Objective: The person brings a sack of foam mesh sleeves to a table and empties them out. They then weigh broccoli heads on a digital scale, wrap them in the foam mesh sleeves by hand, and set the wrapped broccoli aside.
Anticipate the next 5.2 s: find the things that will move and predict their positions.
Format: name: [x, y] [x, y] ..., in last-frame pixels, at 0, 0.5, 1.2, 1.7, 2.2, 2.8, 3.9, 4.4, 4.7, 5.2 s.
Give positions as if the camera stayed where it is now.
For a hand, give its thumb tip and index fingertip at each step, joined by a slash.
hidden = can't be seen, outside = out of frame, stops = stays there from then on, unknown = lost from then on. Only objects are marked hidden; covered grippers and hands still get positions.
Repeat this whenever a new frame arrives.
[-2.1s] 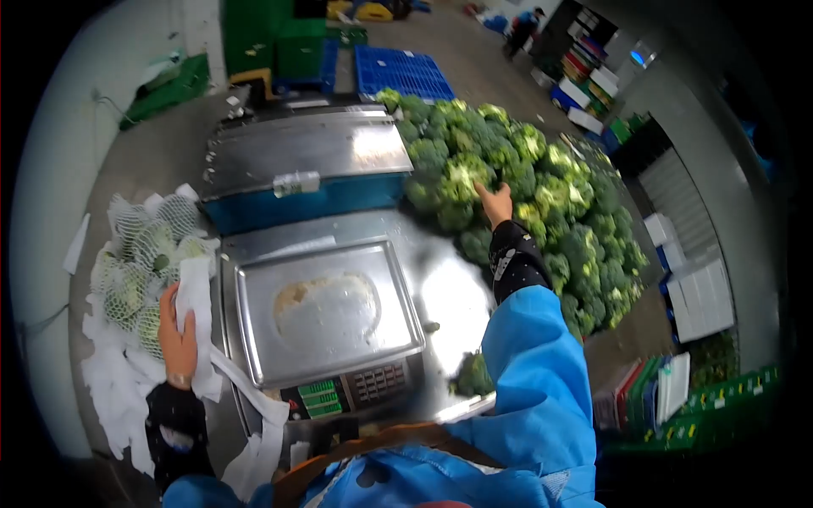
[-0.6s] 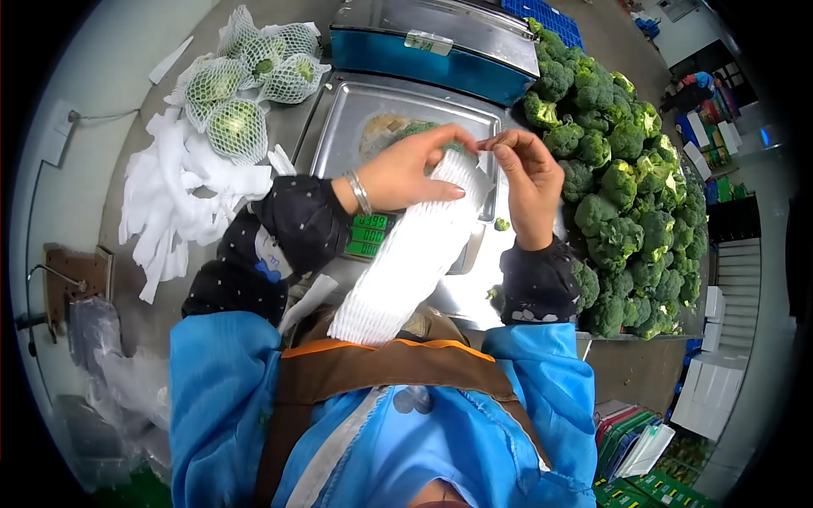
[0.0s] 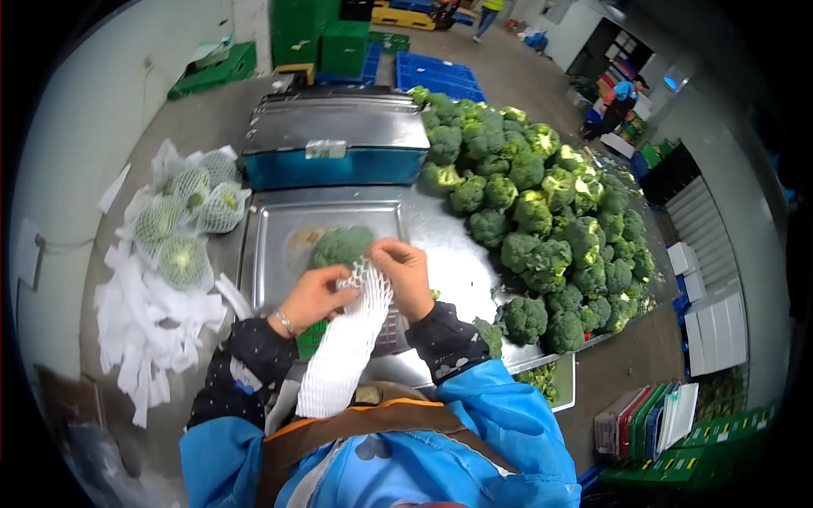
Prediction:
broccoli head: [343, 248] [343, 248] [357, 275] [316, 346] [154, 196] [167, 177] stops
broccoli head: hidden hidden hidden hidden hidden [522, 204] [345, 243] [355, 246] stops
white foam mesh sleeve: [347, 337] [345, 336] [358, 280] [320, 348] [154, 196] [166, 178] stops
white foam mesh sleeve: hidden hidden hidden [247, 315] [247, 315] [247, 315] [246, 303] [330, 294] [346, 308] [358, 319]
left hand: [354, 293]/[352, 279] [313, 303]/[337, 300] [314, 266]/[319, 263] [260, 315]/[282, 301] [132, 213]/[133, 200] [167, 215]/[155, 200] [238, 285]/[228, 283] [330, 250]/[312, 195] [331, 260]/[329, 222] [310, 253]/[323, 249]
right hand: [373, 257]/[369, 254] [403, 327]/[363, 295] [402, 280]/[392, 271] [383, 331]/[354, 330] [370, 322]/[369, 320] [490, 212]/[509, 201] [357, 272]/[323, 254] [341, 238]/[341, 202] [362, 253]/[359, 234] [370, 257]/[351, 250]

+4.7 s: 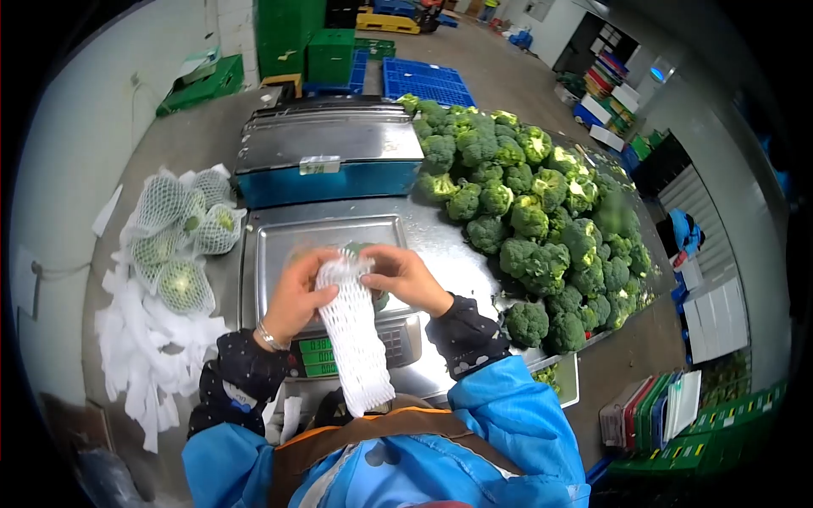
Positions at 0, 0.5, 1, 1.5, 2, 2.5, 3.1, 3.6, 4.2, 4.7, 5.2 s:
broccoli head: [365, 269] [365, 269] [365, 269] [366, 265] [330, 365] [320, 342] [184, 235] [190, 199] [219, 184] stops
large leafy broccoli head: [533, 263] [533, 263] [533, 263] [533, 263] [533, 263] [533, 263] [533, 263] [533, 263] [523, 256] [516, 248] [336, 261]
white foam mesh sleeve: [353, 330] [365, 340] [358, 348] [356, 280] [337, 363] [332, 351] [184, 229] [190, 197] [219, 185] stops
left hand: [336, 285]/[331, 246] [314, 280]/[327, 275] [314, 309]/[334, 298] [330, 253]/[329, 245] [312, 303]/[335, 313] [319, 347]/[330, 330] [154, 257]/[167, 246] [158, 201]/[167, 202] [209, 190]/[207, 168] [210, 301]/[205, 289] [211, 320]/[208, 314]
right hand: [365, 276]/[361, 256] [374, 280]/[354, 274] [406, 326]/[376, 308] [386, 301]/[402, 274] [386, 370]/[379, 368] [399, 359]/[360, 352] [371, 355]/[373, 351] [357, 359]/[360, 357] [515, 228]/[537, 218] [509, 234]/[527, 217] [347, 306]/[332, 295]

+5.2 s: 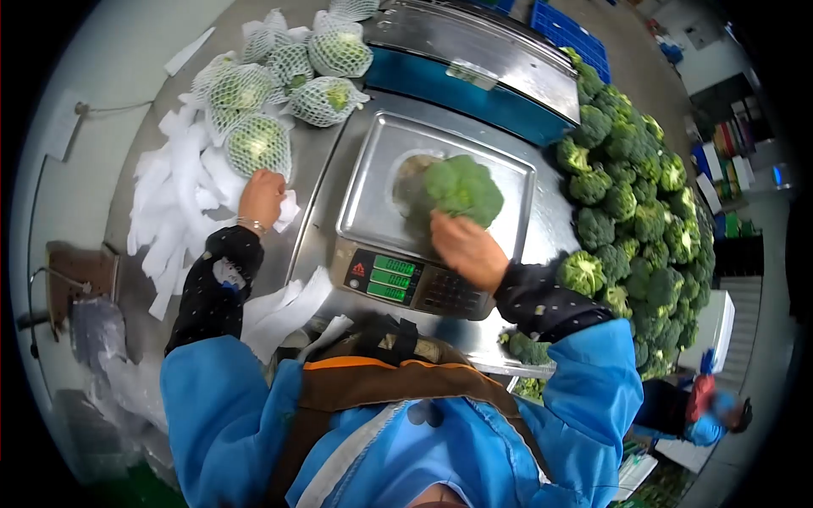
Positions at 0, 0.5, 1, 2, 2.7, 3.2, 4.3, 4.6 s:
large leafy broccoli head: [462, 190] [444, 194] [417, 200] [445, 222] [446, 358] [449, 364] [503, 380] [503, 370]
white foam mesh sleeve: [229, 184] [433, 232] [520, 332] [584, 256] [555, 252] stops
broccoli floret: hidden hidden hidden hidden [467, 374] [479, 357] hidden hidden
left hand: [280, 196]/[279, 189] [473, 197]/[496, 161] [542, 265]/[533, 253] [418, 163]/[453, 181] [452, 346]/[448, 322] [439, 349]/[440, 335] [481, 388]/[498, 360] [513, 380]/[521, 306]
right hand: [459, 248]/[448, 230] [486, 213]/[509, 159] [581, 256]/[568, 235] [585, 274]/[631, 267] [444, 387]/[468, 351] [467, 370]/[466, 344] [560, 394]/[540, 372] [507, 396]/[522, 335]

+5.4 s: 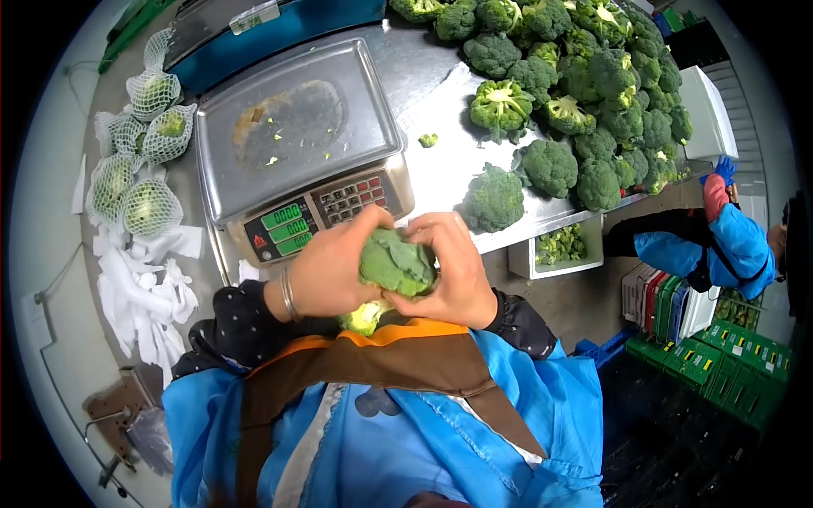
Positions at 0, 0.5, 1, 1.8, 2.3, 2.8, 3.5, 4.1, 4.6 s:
large leafy broccoli head: [385, 273] [308, 269] [301, 120] [202, 147] [202, 147] [202, 147] [250, 320] [149, 215] [106, 146]
white foam mesh sleeve: hidden [223, 312] [223, 312] [330, 154] [351, 214] [309, 220] [313, 293] [172, 198] [107, 144]
broccoli floret: [404, 264] [467, 269] hidden hidden hidden hidden hidden hidden hidden
left hand: [387, 286]/[392, 229] [299, 265]/[283, 229] [295, 127]/[345, 108] [329, 126]/[305, 24] [304, 133]/[316, 115] [238, 207]/[250, 193] [257, 238]/[287, 227] [188, 223]/[182, 196] [100, 162]/[98, 153]
right hand: [392, 289]/[413, 244] [482, 258]/[472, 247] [574, 210]/[572, 198] [374, 96]/[381, 30] [388, 94]/[366, 84] [344, 204]/[346, 191] [367, 243]/[355, 235] [271, 278]/[267, 266] [324, 222]/[326, 217]

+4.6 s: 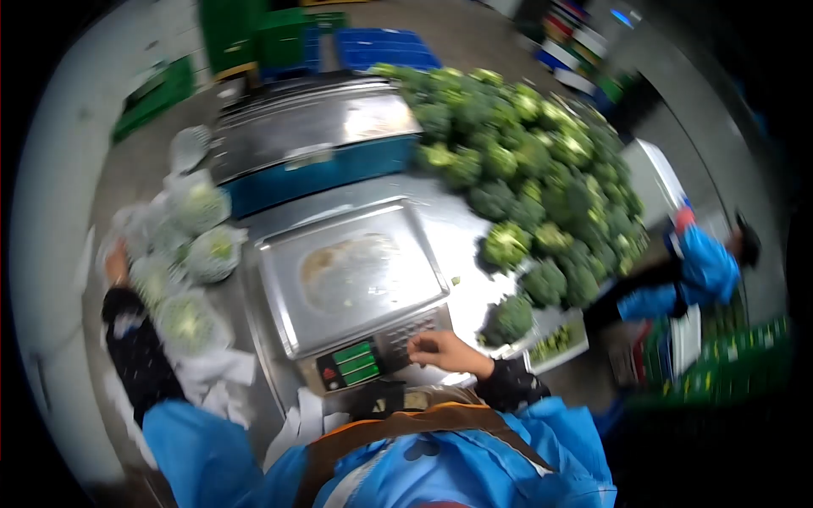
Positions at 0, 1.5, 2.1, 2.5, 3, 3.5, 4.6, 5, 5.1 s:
large leafy broccoli head: [130, 235] [120, 265] stops
broccoli head: hidden [386, 259] [386, 259] [386, 259] [386, 259] [398, 276] [414, 353] [311, 343] [269, 330]
white foam mesh sleeve: [130, 232] [120, 265] stops
white foam mesh sleeve: hidden [208, 383] [428, 352] [453, 354] [415, 330] [400, 278] [415, 354] [318, 350] [272, 338]
left hand: [120, 249]/[117, 237] [243, 364]/[238, 353] [413, 321]/[403, 283] [413, 313]/[414, 298] [370, 310]/[376, 293] [359, 274]/[357, 264] [372, 332]/[404, 323] [296, 366]/[266, 330] [249, 339]/[240, 310]
right hand: [415, 355]/[414, 351] [425, 246]/[429, 233] [433, 295]/[428, 269] [447, 285]/[435, 280] [439, 316]/[431, 292] [437, 269]/[427, 267] [450, 352]/[444, 293] [351, 338]/[339, 300] [331, 346]/[317, 297]

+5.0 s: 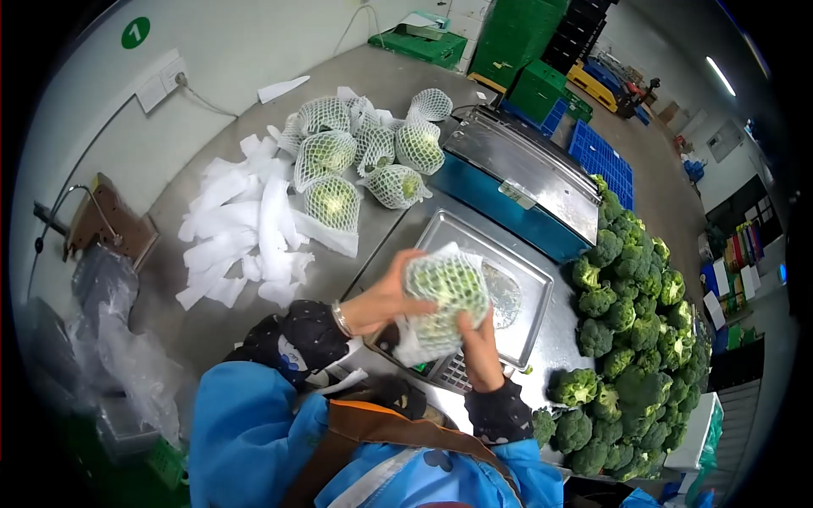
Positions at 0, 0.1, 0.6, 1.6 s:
broccoli head: [443, 292] [426, 257] [373, 110] [386, 116]
white foam mesh sleeve: [441, 301] [422, 263] [373, 114] [386, 116]
left hand: [425, 292]/[422, 256] [410, 247]/[414, 229] [369, 115]/[351, 88] [351, 310]/[351, 295]
right hand: [469, 315]/[478, 290] [459, 305]/[473, 272] [519, 351]/[518, 344] [619, 317]/[624, 310]

